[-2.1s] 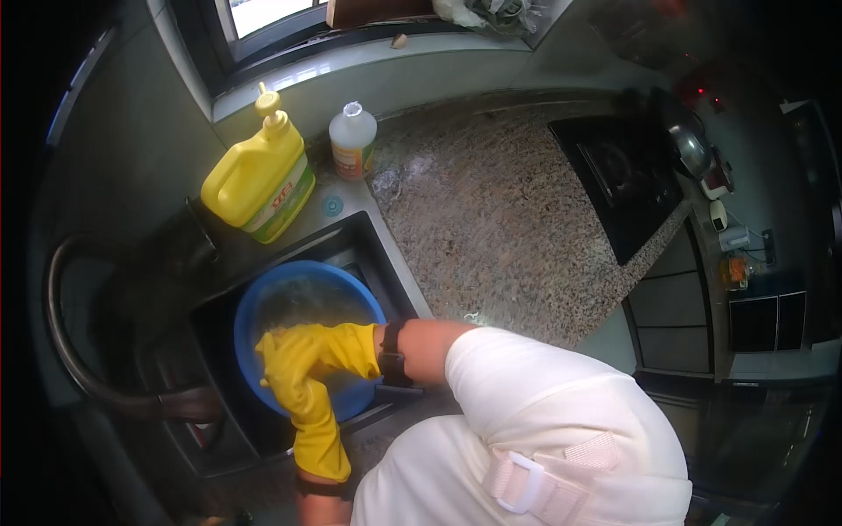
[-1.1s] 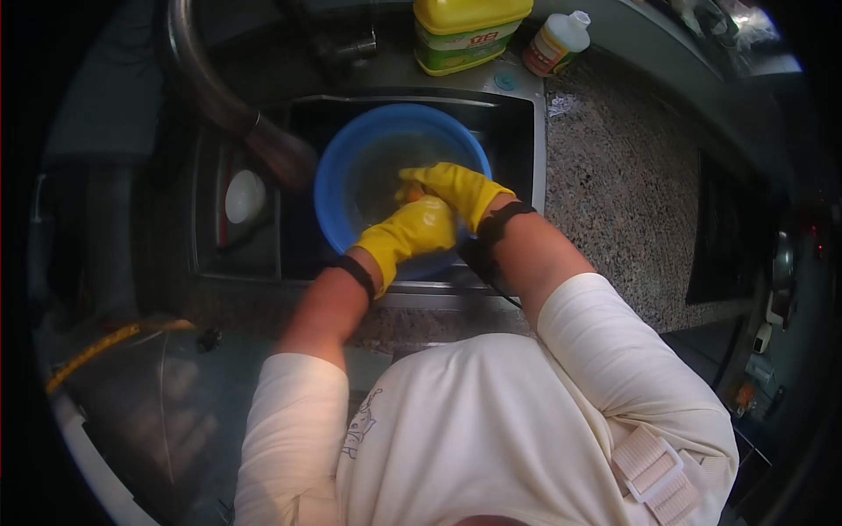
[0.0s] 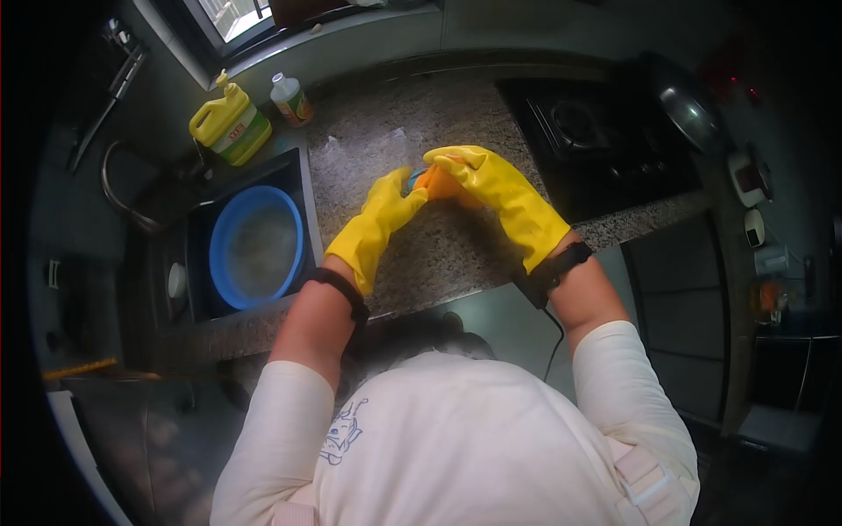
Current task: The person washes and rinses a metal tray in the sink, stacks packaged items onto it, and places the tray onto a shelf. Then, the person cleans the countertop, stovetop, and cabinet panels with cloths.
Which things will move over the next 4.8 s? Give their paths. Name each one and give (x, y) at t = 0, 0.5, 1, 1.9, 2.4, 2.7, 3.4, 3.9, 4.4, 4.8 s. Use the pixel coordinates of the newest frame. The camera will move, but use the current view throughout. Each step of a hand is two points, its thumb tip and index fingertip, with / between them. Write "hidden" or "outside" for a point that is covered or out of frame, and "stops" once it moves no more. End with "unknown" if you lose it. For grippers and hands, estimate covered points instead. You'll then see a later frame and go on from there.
orange cloth: (443, 185) (479, 198) (547, 220) (528, 131) (463, 109) (578, 74) (486, 64) (337, 106) (335, 101) (292, 220)
blue cloth: (414, 179) (405, 178) (411, 175) (413, 167) (411, 167) (409, 168) (409, 162) (370, 210) (324, 241) (291, 249)
left hand: (419, 193)/(403, 166) (391, 186)/(381, 160) (395, 179)/(394, 177) (402, 182)/(400, 175) (397, 181)/(398, 172) (395, 181)/(397, 172) (395, 174)/(397, 169) (352, 229)/(352, 217) (309, 267)/(307, 255) (275, 271)/(271, 262)
right hand: (445, 162)/(435, 159) (447, 167)/(471, 143) (551, 209)/(544, 195) (503, 127)/(514, 104) (470, 101)/(464, 99) (569, 67)/(570, 63) (455, 72)/(470, 74) (344, 129)/(333, 107) (346, 113)/(339, 98) (309, 249)/(294, 240)

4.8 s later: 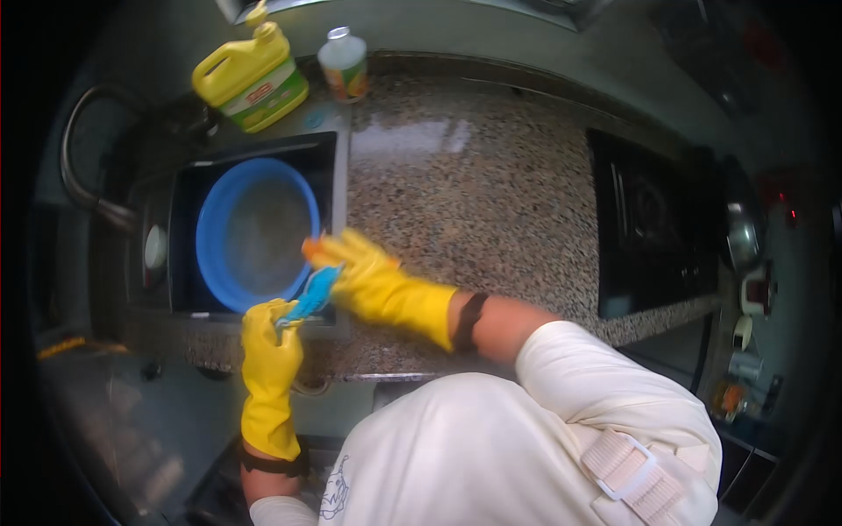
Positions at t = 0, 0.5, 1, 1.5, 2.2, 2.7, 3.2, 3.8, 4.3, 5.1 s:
orange cloth: (317, 249) (511, 104) (384, 320) (547, 194) (375, 336) (631, 313) (704, 291) (582, 308) (502, 299) (623, 330)
blue cloth: (313, 295) (302, 289) (285, 277) (305, 278) (261, 298) (433, 266) (509, 258) (451, 289) (334, 306) (477, 254)
left hand: (288, 321)/(285, 310) (282, 319)/(277, 308) (276, 310)/(266, 302) (290, 307)/(277, 298) (245, 329)/(240, 317) (416, 294)/(405, 283) (504, 277)/(494, 268) (430, 309)/(422, 295) (302, 336)/(291, 319) (461, 276)/(451, 266)
right hand: (334, 294)/(316, 277) (521, 130)/(519, 108) (411, 337)/(388, 317) (542, 227)/(547, 200) (395, 369)/(388, 342) (645, 331)/(649, 316) (703, 297)/(708, 296) (576, 339)/(594, 327) (588, 295)/(587, 278) (629, 341)/(633, 315)

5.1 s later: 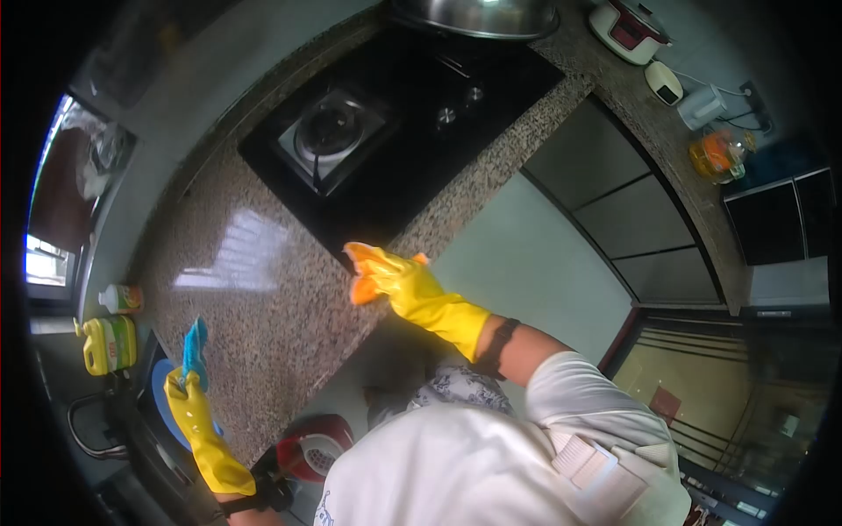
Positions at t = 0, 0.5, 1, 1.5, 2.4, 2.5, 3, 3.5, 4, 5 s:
orange cloth: (371, 274) (469, 111) (479, 155) (235, 423) (282, 508) hidden hidden hidden hidden hidden
blue cloth: (195, 350) (220, 319) (208, 330) (164, 420) (381, 397) (471, 359) (655, 300) (695, 286) (708, 287) (651, 281)
left hand: (189, 374)/(186, 371) (213, 331)/(207, 332) (201, 348)/(194, 349) (165, 431)/(162, 429) (387, 404)/(396, 388) (478, 360)/(482, 346) (655, 303)/(654, 296) (687, 235)/(693, 230) (683, 203)/(691, 198) (682, 204)/(689, 194)
right hand: (376, 282)/(356, 254) (479, 100)/(464, 100) (475, 169)/(484, 149) (244, 448)/(228, 418) (381, 412)/(389, 376) (477, 369)/(488, 341) (656, 313)/(648, 307) (701, 285)/(700, 287) (708, 296)/(711, 295) (653, 279)/(656, 284)

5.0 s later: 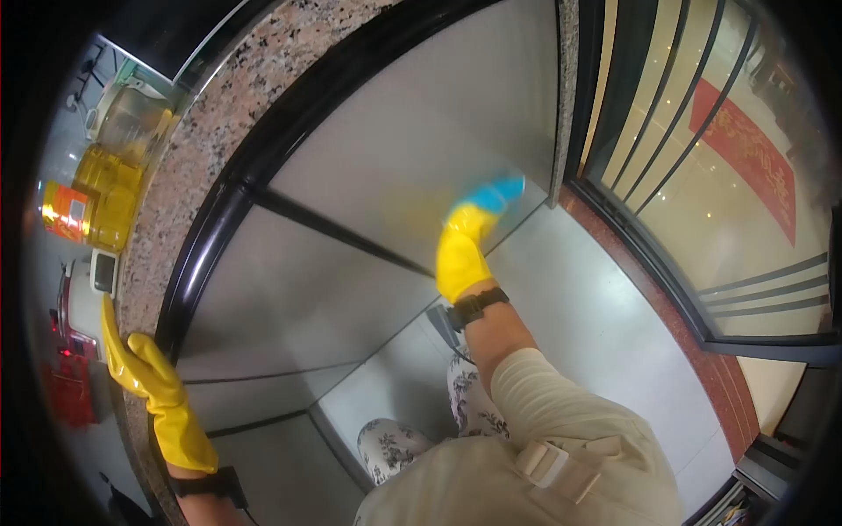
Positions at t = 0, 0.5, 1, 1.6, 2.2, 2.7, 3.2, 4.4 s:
blue cloth: (495, 196) (486, 233) (526, 97) (468, 255) (411, 208) (238, 257) (194, 342) (324, 317)
left hand: (128, 332)/(104, 301) (127, 337)/(102, 301) (162, 320)/(125, 288) (155, 302)/(127, 273) (127, 323)/(105, 298) (144, 406)/(110, 383) (246, 466)/(228, 451) (323, 476)/(313, 471)
right hand: (489, 188)/(503, 177) (455, 223)/(479, 209) (521, 99)/(552, 85) (460, 241)/(484, 240) (381, 205)/(414, 179) (212, 273)/(212, 227) (206, 350)/(190, 343) (339, 321)/(325, 330)

